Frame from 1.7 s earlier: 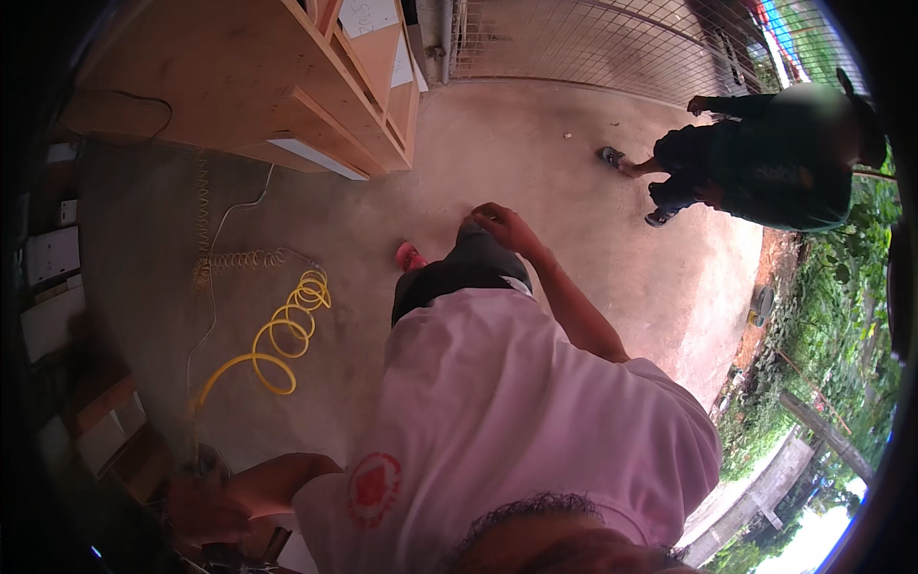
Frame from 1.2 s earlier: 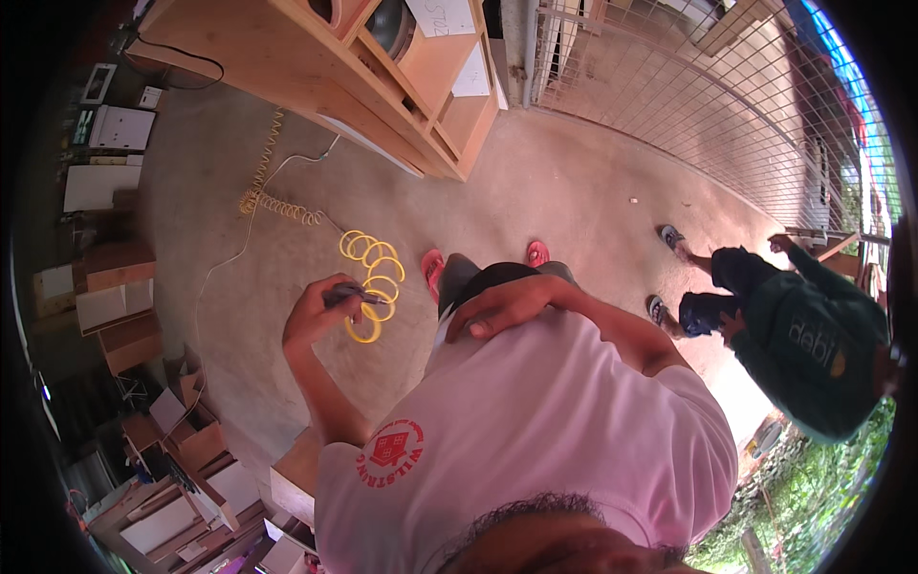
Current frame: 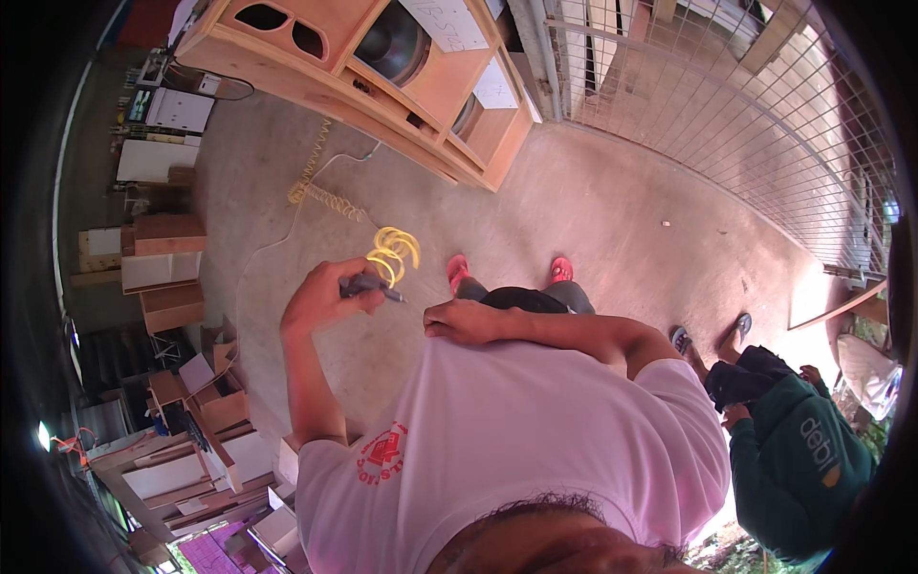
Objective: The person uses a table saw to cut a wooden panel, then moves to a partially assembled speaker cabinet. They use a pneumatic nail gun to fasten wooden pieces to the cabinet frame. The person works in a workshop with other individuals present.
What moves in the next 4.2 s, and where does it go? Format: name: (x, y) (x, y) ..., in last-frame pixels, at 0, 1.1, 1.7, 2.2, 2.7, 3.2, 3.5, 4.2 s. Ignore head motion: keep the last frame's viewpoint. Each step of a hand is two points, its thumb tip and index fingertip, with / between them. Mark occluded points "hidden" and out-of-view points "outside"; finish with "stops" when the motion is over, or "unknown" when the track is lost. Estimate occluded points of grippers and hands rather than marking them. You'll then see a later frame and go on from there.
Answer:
dark pneumatic air blow gun: (367, 286) (465, 275) (523, 319) (540, 328) (505, 300) (535, 267) (636, 257) (820, 302)
yellow coiled air hose: (393, 253) (387, 270) (434, 258) (441, 250) (449, 249) (448, 264) (539, 246) (618, 269)
left hand: (386, 301)/(376, 285) (481, 283)/(472, 276) (536, 330)/(524, 316) (552, 341)/(542, 322) (525, 311)/(512, 300) (552, 279)/(537, 271) (647, 276)/(633, 260) (827, 324)/(817, 288)
right hand: (425, 334)/(429, 329) (507, 215)/(500, 213) (605, 216)/(601, 215) (621, 218)/(618, 214) (558, 218)/(557, 220) (560, 257)/(561, 253) (610, 270)/(612, 272) (572, 380)/(570, 379)

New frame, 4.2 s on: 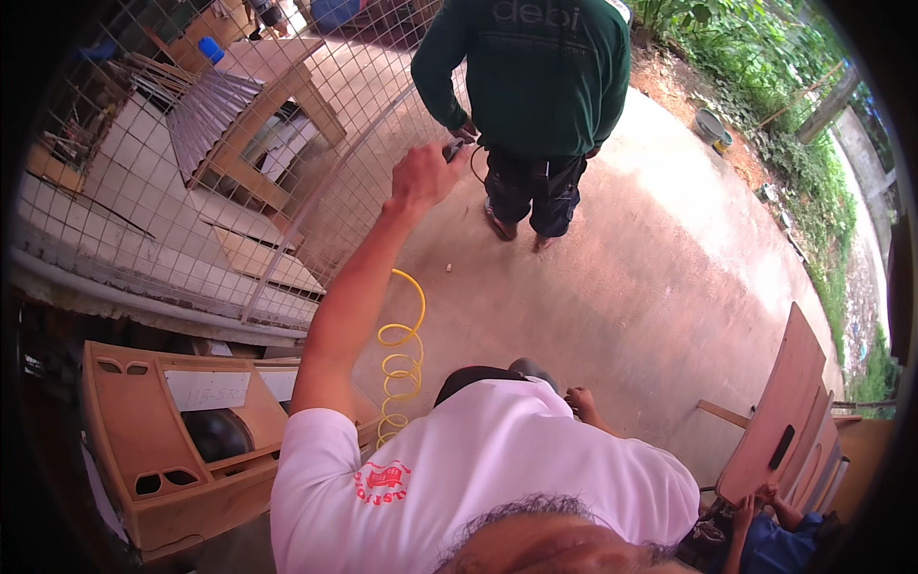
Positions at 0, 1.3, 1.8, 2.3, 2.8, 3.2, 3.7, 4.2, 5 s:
dark pneumatic air blow gun: (453, 148) (434, 47) (398, 6) (431, 72) (422, 58) (465, 125) (495, 33) (495, 119) (562, 298)
yellow coiled air hose: (400, 359) (369, 244) (363, 230) (390, 252) (412, 245) (428, 269) (447, 226) (440, 270) (477, 289)
left hand: (469, 139)/(446, 150) (450, 37)/(437, 54) outside/(402, 6) (446, 67)/(432, 87) (438, 54)/(437, 73) (480, 120)/(476, 137) (513, 33)/(497, 44) (507, 117)/(491, 124) (564, 313)/(551, 308)
right hand: (567, 388)/(566, 389) (544, 337)/(544, 341) (544, 341)/(544, 342) (584, 328)/(582, 330) (566, 335)/(564, 338) (574, 348)/(573, 351) (571, 338)/(568, 342) (571, 354)/(569, 356) (569, 301)/(570, 302)

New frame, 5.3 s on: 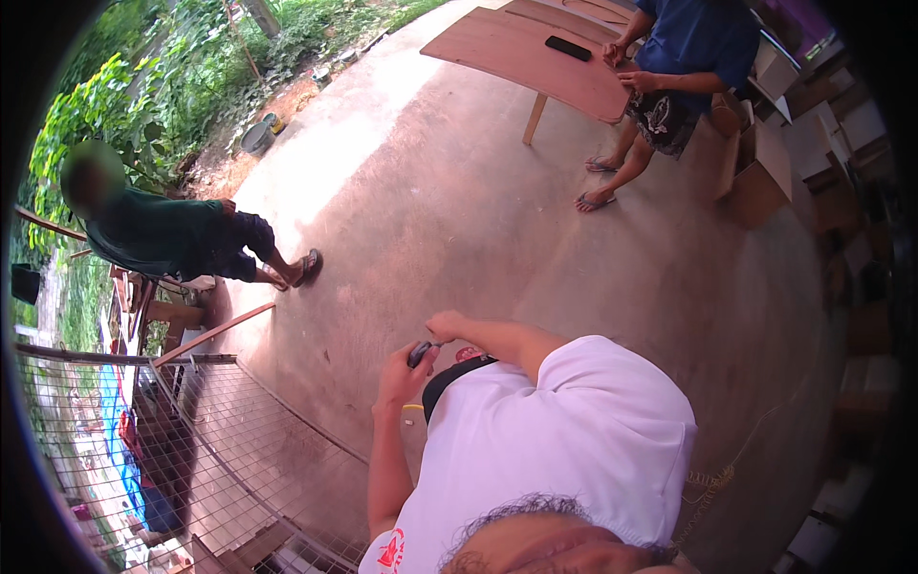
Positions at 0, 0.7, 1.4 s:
dark pneumatic air blow gun: (419, 353) (455, 364) (508, 309)
yellow coiled air hose: (413, 408) (450, 455) (535, 421)
left hand: (435, 350)/(429, 360) (474, 364)/(461, 370) (528, 304)/(515, 318)
right hand: (435, 335)/(435, 331) (478, 355)/(474, 348) (497, 269)/(498, 278)

